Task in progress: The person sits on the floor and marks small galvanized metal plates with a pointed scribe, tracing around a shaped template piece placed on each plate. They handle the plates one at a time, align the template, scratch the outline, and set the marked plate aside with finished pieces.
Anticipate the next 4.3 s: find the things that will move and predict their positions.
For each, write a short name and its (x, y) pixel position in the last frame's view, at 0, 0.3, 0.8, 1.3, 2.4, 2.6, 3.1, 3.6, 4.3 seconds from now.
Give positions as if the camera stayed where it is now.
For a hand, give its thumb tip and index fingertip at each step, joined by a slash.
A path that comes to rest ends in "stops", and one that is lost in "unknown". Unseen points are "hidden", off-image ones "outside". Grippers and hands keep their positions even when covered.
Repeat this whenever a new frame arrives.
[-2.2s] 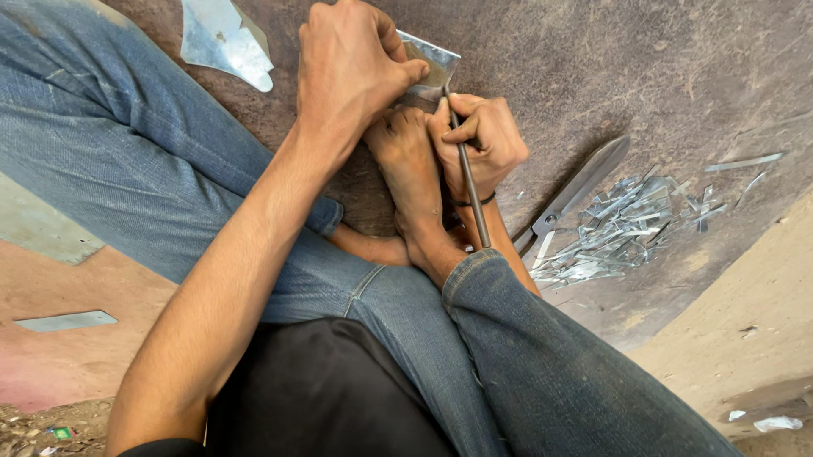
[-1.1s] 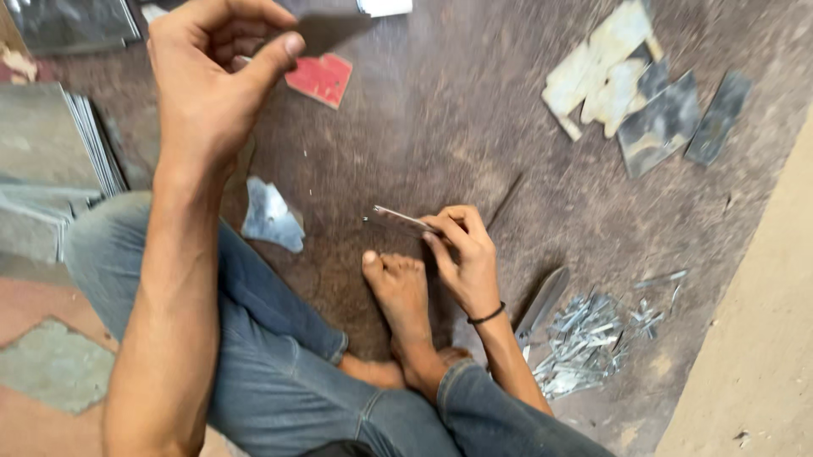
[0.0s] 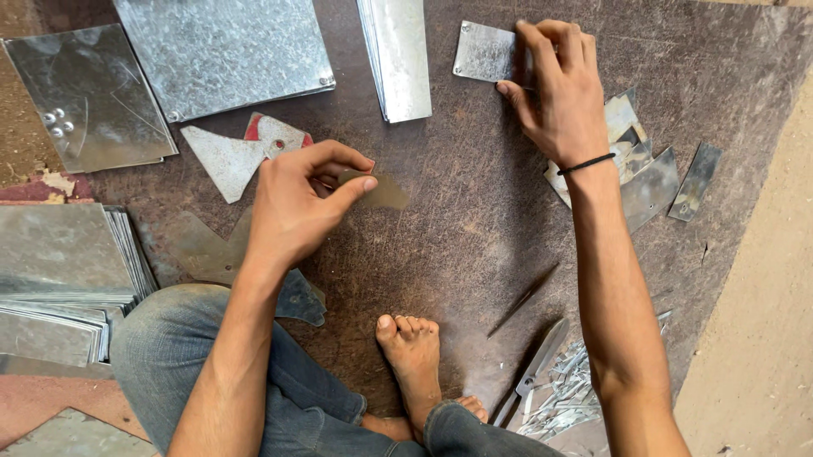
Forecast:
elongated brown template: (372, 190) (375, 197) (379, 204) (383, 209) hidden hidden (371, 134) stops
long galvanized plate: (495, 55) (509, 43) (470, 28) (458, 33) stops
stack of long galvanized plates: (492, 58) (505, 46) (470, 31) (456, 38) stops
stack of small galvanized plates: hidden hidden hidden hidden outside outside (505, 242) (464, 276) (474, 282)
shiny curved metal template: (300, 298) (300, 298) (300, 298) (300, 298) (300, 298) (300, 298) (300, 298) (300, 298) (283, 254)
left hand: (368, 179)/(364, 163) (375, 187)/(366, 169) (377, 193)/(369, 171) (366, 214)/(377, 192) (389, 227)/(395, 219) (364, 212)/(372, 205) (348, 127)/(332, 94) (301, 285)/(255, 238) (255, 229)/(211, 208)
right hand: (501, 87)/(527, 29) (509, 80)/(545, 40) (448, 52)/(496, 51) (505, 26)/(528, 9) outside outside (528, 204)/(518, 202) (460, 238)/(470, 232) (469, 243)/(473, 221)

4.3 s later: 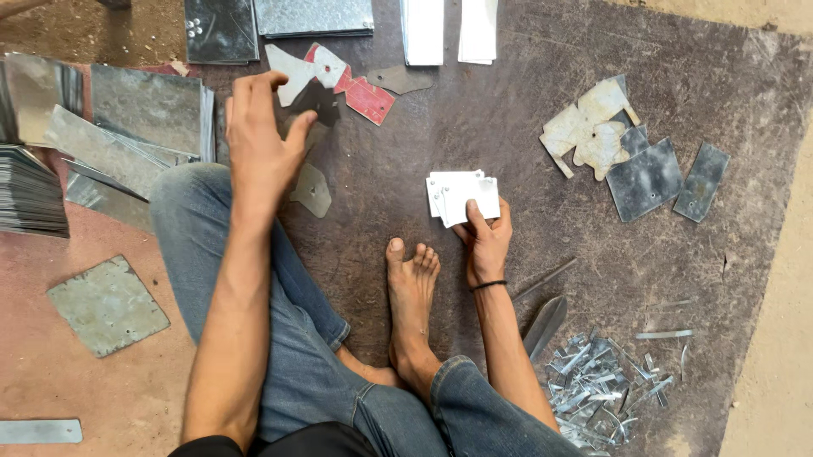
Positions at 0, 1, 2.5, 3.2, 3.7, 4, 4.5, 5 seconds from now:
stack of small galvanized plates: (462, 198) (468, 169) stops
shiny curved metal template: (314, 104) (327, 84) (327, 84) (327, 84) (327, 84) hidden hidden hidden
small olive peaked template: (311, 190) (322, 182) (408, 215) (417, 229) (418, 230) (417, 230) (401, 232) (399, 232)
small galvanized plate: hidden (481, 189) (416, 211) (418, 225) (418, 227) (419, 227) (401, 227) (397, 228)
left hand: (302, 122)/(277, 92) (327, 200)/(311, 155) (383, 217)/(381, 213) (389, 231)/(392, 226) (390, 233)/(390, 227) (390, 233)/(389, 227) (380, 243)/(376, 242) (382, 200)/(375, 196)
right hand: (474, 203)/(483, 194) (500, 204)/(508, 195) (438, 221)/(441, 208) (447, 231)/(444, 218) (449, 230)/(444, 219) (447, 232)/(445, 219) (427, 229)/(433, 211) (503, 311)/(508, 322)

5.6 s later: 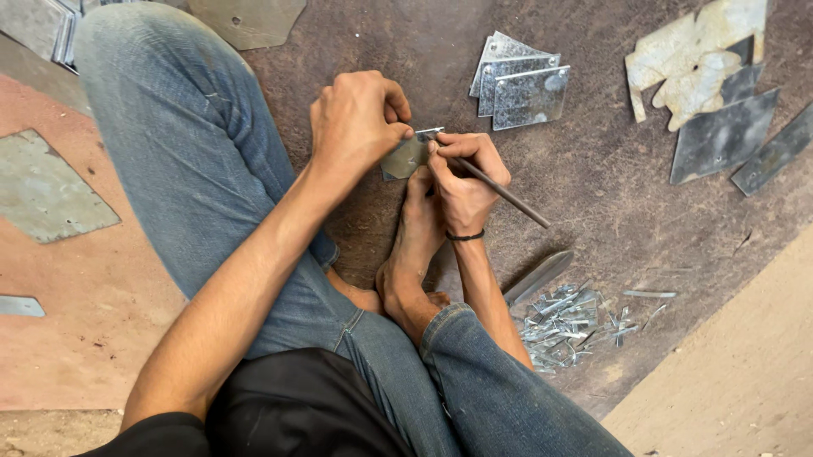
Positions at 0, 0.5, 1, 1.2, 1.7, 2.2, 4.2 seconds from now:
pointed metal scribe: (495, 187) (475, 180) (506, 189) (506, 204) (487, 224) (483, 225) hidden
small olive peaked template: (404, 157) (401, 159) (425, 160) (432, 157) (441, 160) (440, 158) hidden
small galvanized plate: (413, 147) (411, 145) (427, 147) (433, 145) (439, 145) (439, 144) hidden
left hand: (408, 129)/(402, 113) (407, 131)/(396, 123) (393, 118)/(395, 111) (408, 123)/(411, 117) (431, 142)/(428, 126) (432, 143)/(425, 128) (392, 144)/(364, 124)
right hand: (436, 148)/(444, 150) (420, 150)/(431, 149) (451, 166)/(461, 168) (456, 172)/(467, 179) (448, 175)/(459, 190) (440, 186)/(451, 189) (410, 161)/(407, 159)

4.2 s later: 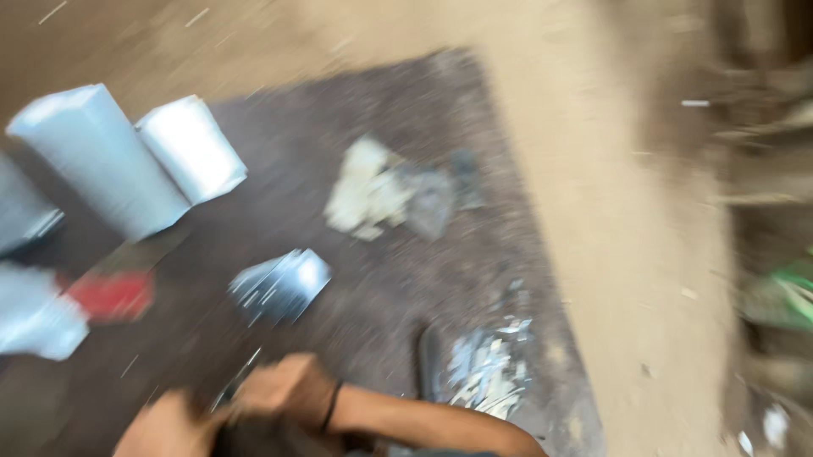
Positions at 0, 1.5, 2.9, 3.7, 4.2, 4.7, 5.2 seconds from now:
pointed metal scribe: hidden (332, 439) (412, 301) stops
small olive peaked template: hidden (244, 399) hidden (277, 373) (276, 374) (275, 377) (274, 381)
small galvanized plate: hidden (266, 368) hidden (63, 348) stops
small galvanized plate: hidden hidden (290, 338) (277, 368) (274, 369) (274, 371) (272, 377)
left hand: (224, 401)/(187, 410) (229, 419)/(203, 429) unknown
right hand: (252, 396)/(248, 396) (251, 441)/(272, 440) (310, 329)/(308, 310) (308, 354)/(294, 337) (308, 361)/(295, 340) stops

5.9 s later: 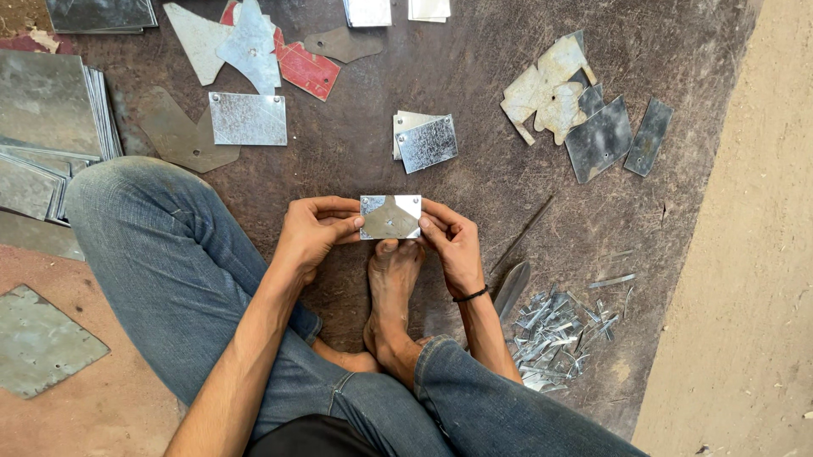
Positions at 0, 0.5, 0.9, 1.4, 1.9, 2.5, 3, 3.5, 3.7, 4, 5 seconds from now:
pointed metal scribe: (521, 234) (521, 234) (521, 234) (521, 234) (517, 232) (415, 243) (422, 238) (431, 238) (451, 248) (447, 264) (450, 241)
small olive peaked template: (390, 220) (390, 220) (388, 219) (372, 223) (368, 220) (362, 222) (360, 221) (371, 217) (384, 215) stops
small galvanized plate: (390, 216) (390, 217) (388, 216) (371, 217) (369, 216) (366, 214) (367, 208) (377, 204) stops
left hand: (360, 220)/(361, 207) (360, 221)/(359, 208) (359, 220)/(359, 207) (345, 230)/(338, 219) (341, 201)/(332, 196) (361, 201)/(348, 194) (356, 198)/(346, 194) (348, 192)/(347, 190) (358, 181)/(360, 183) (368, 208)/(369, 195) (368, 209)/(362, 200)
right hand: (422, 220)/(416, 201) (422, 218)/(416, 201) (420, 219)/(415, 200) (402, 216)/(407, 199) (514, 228)/(524, 231) (379, 217)/(395, 218) (375, 209)/(386, 218) (385, 218)/(397, 221) (405, 225)/(415, 228) (404, 234)/(418, 246) (398, 236)/(413, 238)

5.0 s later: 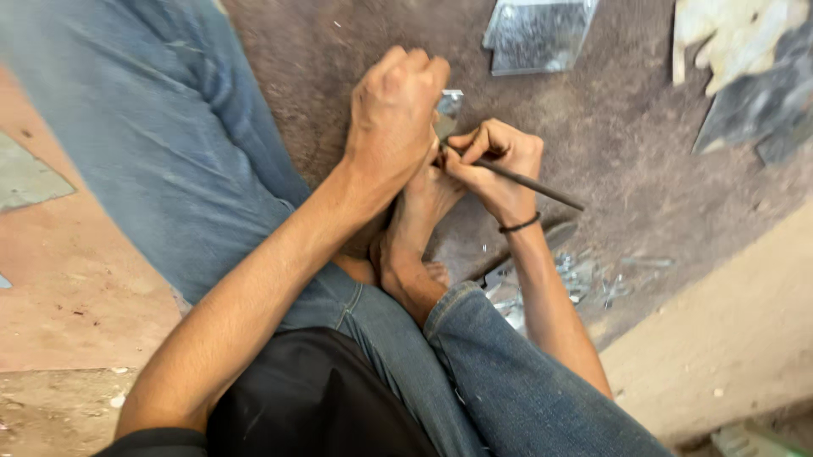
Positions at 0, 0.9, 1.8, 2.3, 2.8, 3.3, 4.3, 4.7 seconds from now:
pointed metal scribe: (514, 178) (464, 97) (435, 179) (442, 183) (427, 211) (423, 220) (610, 179) (610, 179)
small olive peaked template: (443, 126) hidden (420, 110) (404, 115) (417, 119) (420, 122) outside outside
small galvanized plate: (448, 108) (388, 92) (427, 100) (424, 108) (418, 119) (420, 120) outside outside
small galvanized plate: hidden hidden hidden hidden hidden hidden (546, 29) (543, 58)
left hand: (429, 107)/(428, 92) (366, 116)/(367, 105) (386, 113)/(379, 104) (370, 99)/(367, 93) (371, 109)/(364, 103) (381, 113)/(371, 106) outside outside
right hand: (452, 151)/(470, 159) (400, 124)/(416, 115) (405, 123)/(422, 129) (412, 115)/(429, 135) (388, 155)/(409, 175) (389, 161)/(409, 178) (522, 49)/(602, 26) (569, 78)/(582, 64)

